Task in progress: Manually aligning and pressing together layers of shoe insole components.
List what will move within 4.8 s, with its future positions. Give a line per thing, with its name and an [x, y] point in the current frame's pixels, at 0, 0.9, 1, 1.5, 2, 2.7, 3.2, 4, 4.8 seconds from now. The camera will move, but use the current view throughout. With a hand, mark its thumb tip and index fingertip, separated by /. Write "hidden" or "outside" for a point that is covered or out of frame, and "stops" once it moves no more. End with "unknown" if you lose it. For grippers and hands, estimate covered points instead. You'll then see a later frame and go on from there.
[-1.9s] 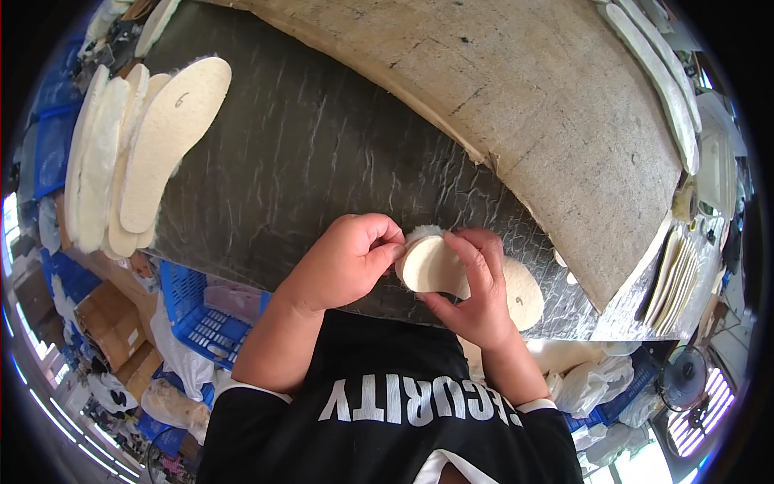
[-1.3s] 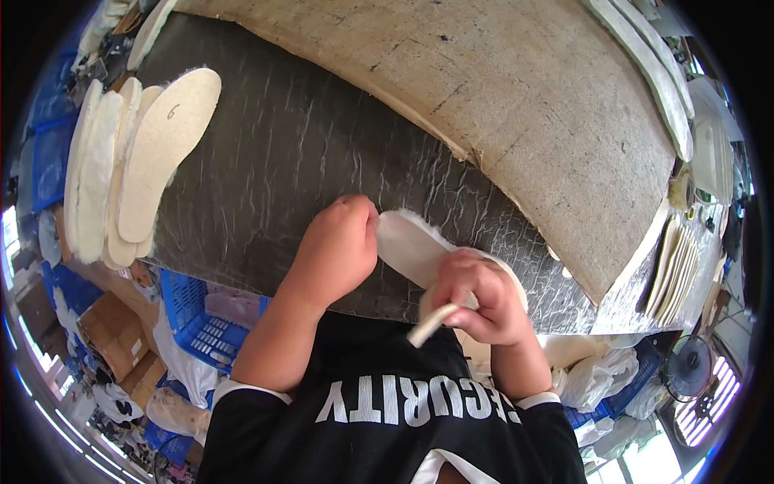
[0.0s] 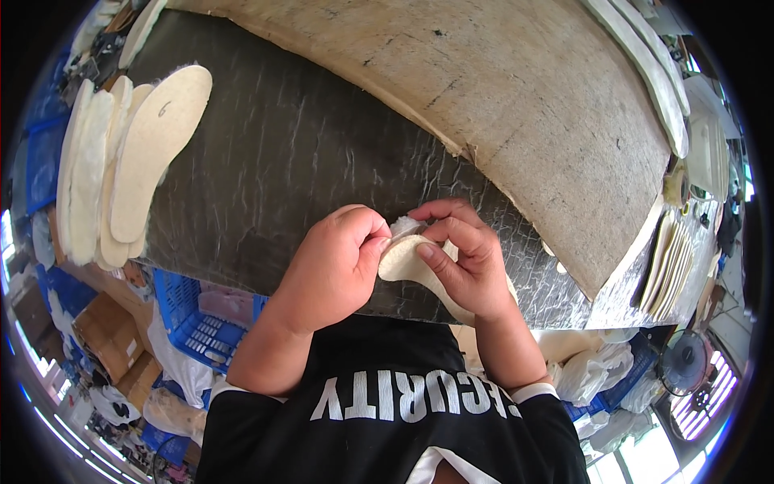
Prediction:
cream felt insole: [435, 269] [461, 316] [480, 321] [463, 343] [345, 224] [393, 264] [396, 222] [447, 234] [418, 244]
white fleece insole liner: [406, 226] [419, 250] [424, 254] [395, 233] [302, 181] [381, 278] [402, 263] [413, 267] [425, 289]
left hand: [378, 240]/[380, 240] [363, 216]/[364, 216] [359, 214]/[359, 211] [287, 214]/[287, 215] [250, 206]/[239, 197] [245, 209]/[256, 206] [284, 244]/[287, 231] [341, 243]/[332, 212] [388, 286]/[388, 258]
right hand: [416, 253]/[424, 246] [499, 333]/[489, 324] [539, 342]/[522, 337] [479, 358]/[466, 309] [408, 277]/[404, 204] [475, 321]/[433, 278] [451, 322]/[443, 296] [442, 352]/[449, 291] [445, 322]/[453, 289]

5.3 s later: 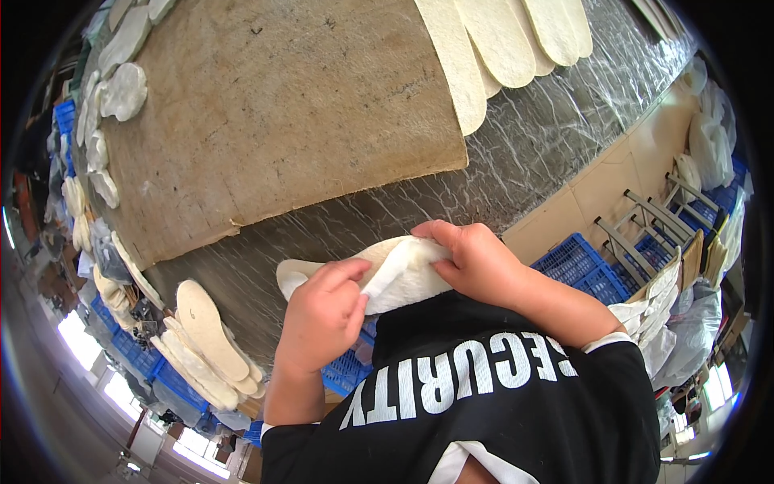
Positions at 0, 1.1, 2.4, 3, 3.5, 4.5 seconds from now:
cream felt insole: [366, 257] [354, 246] [408, 261] [405, 265] [413, 266] [410, 278]
white fleece insole liner: [393, 281] [396, 276] [417, 285] [417, 289] [420, 295] [420, 304]
left hand: [364, 297]/[354, 300] [367, 280]/[367, 279] [400, 285]/[390, 279] [391, 282]/[375, 283] [405, 281]/[392, 285] [400, 285]/[391, 291]
right hand: [434, 264]/[418, 233] [444, 261]/[411, 222] [431, 272]/[435, 257] [452, 266]/[456, 257] [436, 283]/[431, 256] [432, 287]/[431, 278]

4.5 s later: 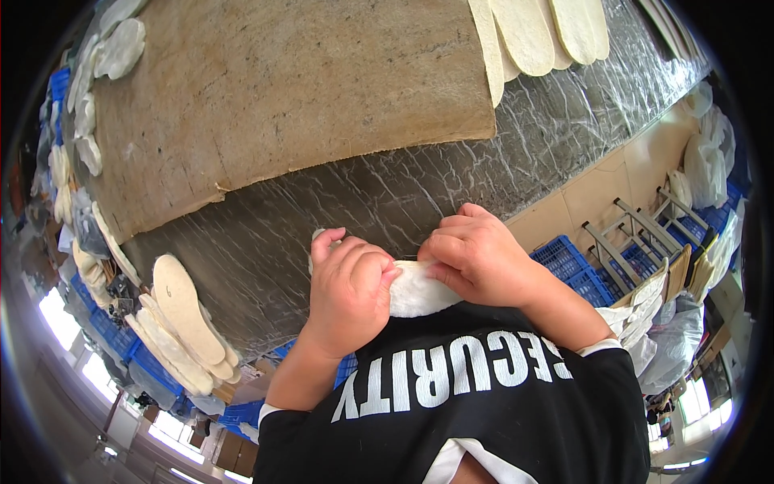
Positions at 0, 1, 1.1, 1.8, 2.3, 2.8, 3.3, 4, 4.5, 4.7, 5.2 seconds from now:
cream felt insole: [405, 261] [398, 258] [398, 258] [383, 238] [380, 237] [388, 240] [373, 229] [386, 242] [389, 248] [386, 249] [378, 245]
white fleece insole liner: [415, 290] [408, 285] [408, 283] [400, 270] [400, 267] [424, 271] [400, 258] [404, 269] [403, 270] [395, 265] [397, 272]
left hand: [394, 269]/[384, 274] [380, 267]/[369, 267] [384, 266]/[372, 269] [355, 269]/[345, 254] [360, 275]/[344, 255] [404, 320]/[398, 308] [367, 270]/[358, 259] [354, 252]/[348, 254] [356, 262]/[353, 260] [364, 263]/[360, 258] [360, 280]/[348, 263]
right hand: [427, 273]/[428, 264] [423, 268]/[427, 260] [420, 270]/[425, 260] [423, 258]/[424, 247] [428, 256]/[428, 245] [423, 245]/[428, 238] [425, 255]/[425, 242] [428, 262]/[427, 252] [436, 267]/[429, 253] [411, 269]/[410, 249] [403, 261]/[407, 252]

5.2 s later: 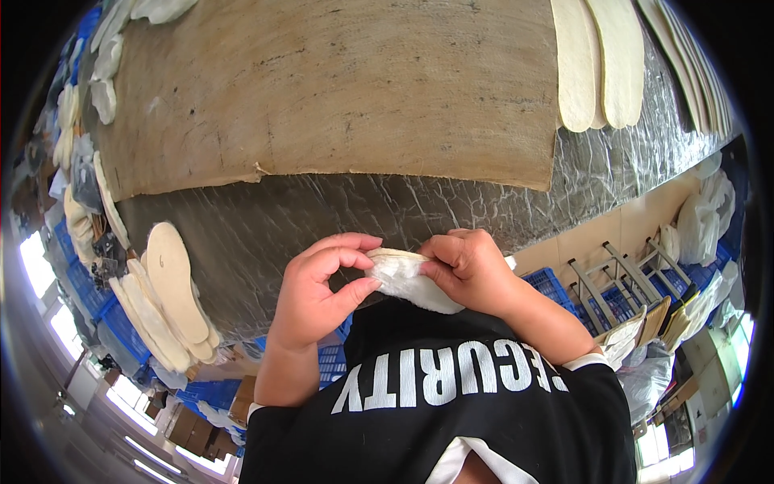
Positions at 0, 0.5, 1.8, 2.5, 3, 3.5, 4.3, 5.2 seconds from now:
cream felt insole: [397, 253] [395, 253] [421, 258] [439, 253] [442, 251] [437, 243] [443, 229] [437, 232]
white fleece insole liner: [411, 282] [412, 284] [423, 282] [447, 271] [445, 274] [440, 274] [437, 261] [423, 280]
left hand: [375, 284]/[366, 266] [377, 276]/[370, 269] [406, 285]/[398, 276] [427, 291]/[420, 285] [416, 283]/[413, 278] [418, 276]/[416, 274] [419, 259]/[423, 251] [423, 263]/[422, 236]
right hand: [416, 272]/[421, 264] [420, 276]/[424, 266] [430, 276]/[418, 260] [460, 264]/[451, 248] [473, 255]/[465, 237] [460, 262]/[458, 242] [457, 248]/[468, 228] [460, 245]/[464, 234]

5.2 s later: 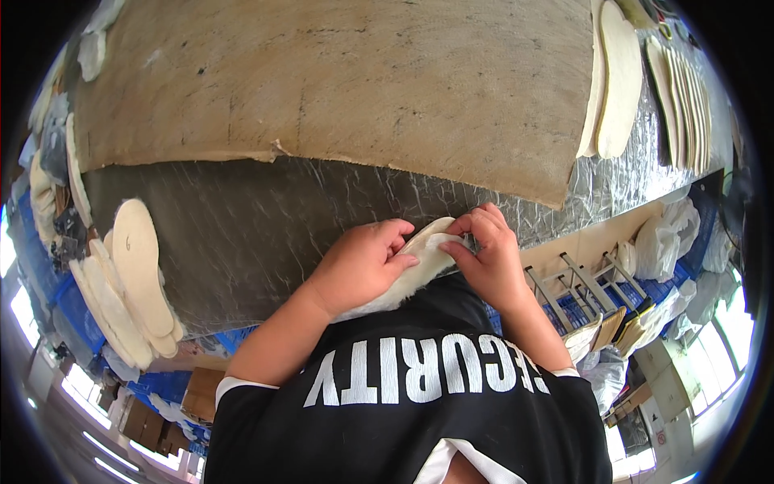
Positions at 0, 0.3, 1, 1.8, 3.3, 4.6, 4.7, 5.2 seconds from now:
cream felt insole: [426, 232] [434, 233] [431, 254] [443, 253] [428, 239] hidden hidden hidden
white fleece insole liner: [409, 278] [422, 268] [428, 277] [435, 274] [408, 287] [425, 245] [430, 231] [370, 216]
left hand: [409, 261]/[409, 236] [408, 260]/[410, 244] [420, 269]/[421, 255] [420, 255]/[428, 248] [417, 247]/[416, 240] [430, 211]/[431, 189] [418, 255]/[423, 213] [434, 236]/[439, 177]
right hand: [447, 247]/[455, 237] [444, 244]/[449, 236] [435, 270]/[449, 249] [413, 301]/[400, 229] [413, 279]/[418, 252] [484, 222]/[473, 224] [480, 230]/[497, 213] [420, 250]/[446, 168]

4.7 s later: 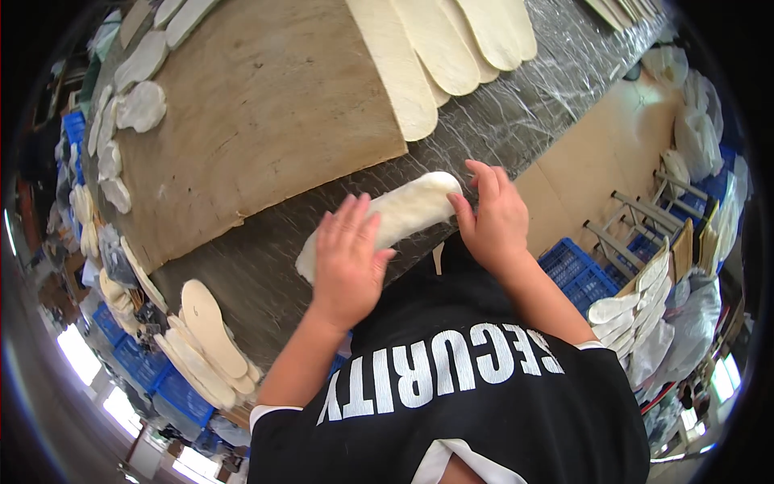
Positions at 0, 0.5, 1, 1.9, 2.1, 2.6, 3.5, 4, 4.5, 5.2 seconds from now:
white fleece insole liner: [387, 220] [351, 229] [258, 284] [189, 362] stops
white fleece insole liner: [141, 106] [141, 106] [141, 106] [126, 112] [125, 133] [304, 258] [420, 242] [420, 242] [420, 242] hidden
cream felt insole: outside outside outside outside outside outside hidden [426, 171] [384, 227] [387, 218]
left hand: [385, 244]/[372, 208] [417, 223]/[388, 173] [281, 311]/[265, 307] [184, 104]/[184, 105] [196, 121]/[195, 124] [416, 222]/[410, 220] [455, 59]/[440, 47] [418, 230]/[449, 159] [386, 285]/[350, 249] [384, 278]/[348, 240]
right hand: [445, 199]/[457, 177] [404, 240]/[390, 163] [437, 195]/[425, 182] [359, 170]/[339, 158] [366, 168]/[346, 158] [438, 187]/[432, 175] outside/[622, 3] [457, 317]/[429, 304] [451, 213]/[448, 181] [450, 206]/[435, 184]

